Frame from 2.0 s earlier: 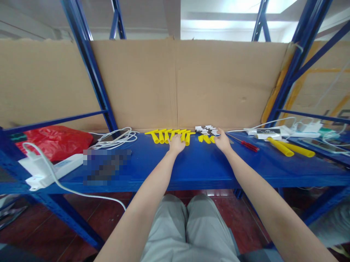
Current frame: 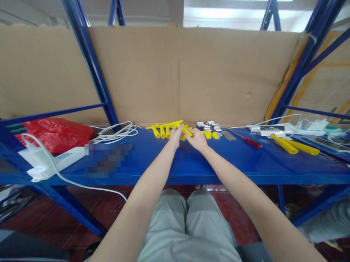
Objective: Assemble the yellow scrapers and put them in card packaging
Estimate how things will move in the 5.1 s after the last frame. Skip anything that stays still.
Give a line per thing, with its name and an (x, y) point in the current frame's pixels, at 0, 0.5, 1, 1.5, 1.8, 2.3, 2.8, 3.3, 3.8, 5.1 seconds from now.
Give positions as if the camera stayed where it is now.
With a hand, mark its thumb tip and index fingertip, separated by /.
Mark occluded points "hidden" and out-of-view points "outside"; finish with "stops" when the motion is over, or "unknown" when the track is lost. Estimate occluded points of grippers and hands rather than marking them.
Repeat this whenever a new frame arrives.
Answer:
yellow scraper handle: (184, 130) (186, 141) (191, 137) (186, 142) (187, 143) (187, 143) (187, 143) (187, 143) (187, 143) (184, 144)
metal scraper blade: hidden hidden hidden hidden hidden hidden hidden hidden (227, 134) (201, 135)
left hand: (183, 124)/(184, 125) (193, 138)/(193, 134) (192, 139)/(194, 134) (194, 142)/(193, 140) (195, 143)/(194, 140) (196, 143)/(194, 140) (196, 143)/(194, 140) (196, 143)/(194, 140) (196, 144)/(195, 141) (192, 143)/(192, 140)
right hand: (185, 133)/(184, 129) (203, 125)/(202, 125) (200, 131)/(196, 129) (222, 132)/(220, 131) (229, 136)/(234, 136) (226, 137)/(232, 135) (226, 138)/(233, 136) (226, 139)/(233, 136) (226, 138)/(233, 136) (205, 139)/(211, 138)

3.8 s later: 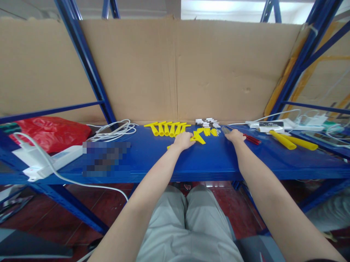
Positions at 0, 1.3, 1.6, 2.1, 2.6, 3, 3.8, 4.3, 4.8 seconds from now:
metal scraper blade: (226, 131) (200, 132) (200, 133) (200, 134) (200, 133) (201, 136) (201, 137) (202, 138) (205, 141)
left hand: (195, 141)/(193, 138) (191, 140)/(191, 138) (191, 139)/(191, 136) (192, 138)/(192, 133) (192, 138)/(197, 132) (193, 139)/(200, 134) (195, 139)/(200, 134) (196, 140)/(201, 136) (198, 141)/(203, 138)
right hand: (225, 135)/(232, 133) (203, 136)/(210, 135) (202, 139)/(208, 139) (201, 141)/(205, 142) (201, 143)/(204, 144) (198, 140)/(205, 141) (197, 140)/(205, 140) (199, 133)/(202, 136) (198, 132)/(201, 136)

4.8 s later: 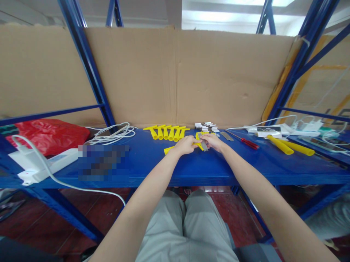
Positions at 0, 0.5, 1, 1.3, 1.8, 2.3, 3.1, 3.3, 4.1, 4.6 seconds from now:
yellow clamp plate: hidden hidden (212, 136) (212, 136) (212, 136) (212, 136) (216, 127) (219, 132) (212, 137) (207, 140)
right hand: (196, 136)/(200, 140) (197, 137)/(203, 140) (217, 138)/(215, 139) (212, 138)/(215, 138) (212, 139)/(214, 139) (214, 139)/(214, 138) (222, 128)/(220, 129) (221, 126)/(219, 127) unknown

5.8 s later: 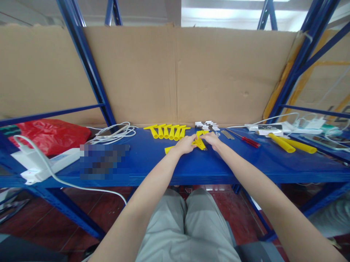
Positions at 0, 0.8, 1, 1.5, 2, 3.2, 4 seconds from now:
yellow scraper handle: (183, 146) (183, 144) (183, 145) (183, 144) (183, 144) (182, 146) (178, 141)
yellow clamp plate: (200, 143) (200, 139) (199, 140) (199, 139) (199, 140) (200, 143) (197, 131)
left hand: (195, 146)/(197, 140) (194, 141)/(196, 141) (194, 142)/(196, 141) (194, 142)/(197, 139) (194, 142)/(198, 139) (195, 145)/(199, 137) (191, 134)/(196, 127)
right hand: (199, 137)/(199, 137) (199, 137)/(200, 137) (199, 138)/(201, 139) (199, 138)/(200, 139) (198, 140)/(201, 140) (199, 139)/(199, 139) (218, 138)/(216, 138)

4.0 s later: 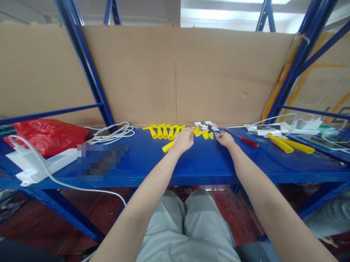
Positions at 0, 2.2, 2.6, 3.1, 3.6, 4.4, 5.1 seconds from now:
yellow scraper handle: (178, 141) hidden (185, 146) (185, 151) stops
yellow clamp plate: (196, 131) hidden (184, 128) (192, 135) (191, 135) (191, 134) (190, 132)
right hand: (218, 138)/(215, 139) (218, 137)/(219, 137) (222, 139)/(219, 136) (200, 129)/(202, 132) (196, 134)/(198, 136) stops

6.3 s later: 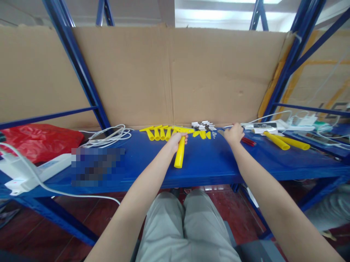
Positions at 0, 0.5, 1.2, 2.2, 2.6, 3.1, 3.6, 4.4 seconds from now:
red-handled screwdriver: (244, 139) (241, 136) (239, 130) (217, 130) (217, 131) (217, 131) (217, 131) (216, 137)
left hand: (188, 135)/(187, 132) (187, 135)/(186, 133) (186, 135)/(186, 133) (183, 139)/(183, 137) (183, 140)/(183, 137) (184, 140)/(183, 137) (184, 141)/(183, 137) (183, 142)/(185, 140)
right hand: (226, 128)/(229, 124) (238, 137)/(240, 134) (239, 132)/(240, 130) (220, 130)/(214, 129) (220, 130)/(214, 130) (219, 131)/(214, 130) (219, 131)/(214, 131) (217, 136)/(213, 135)

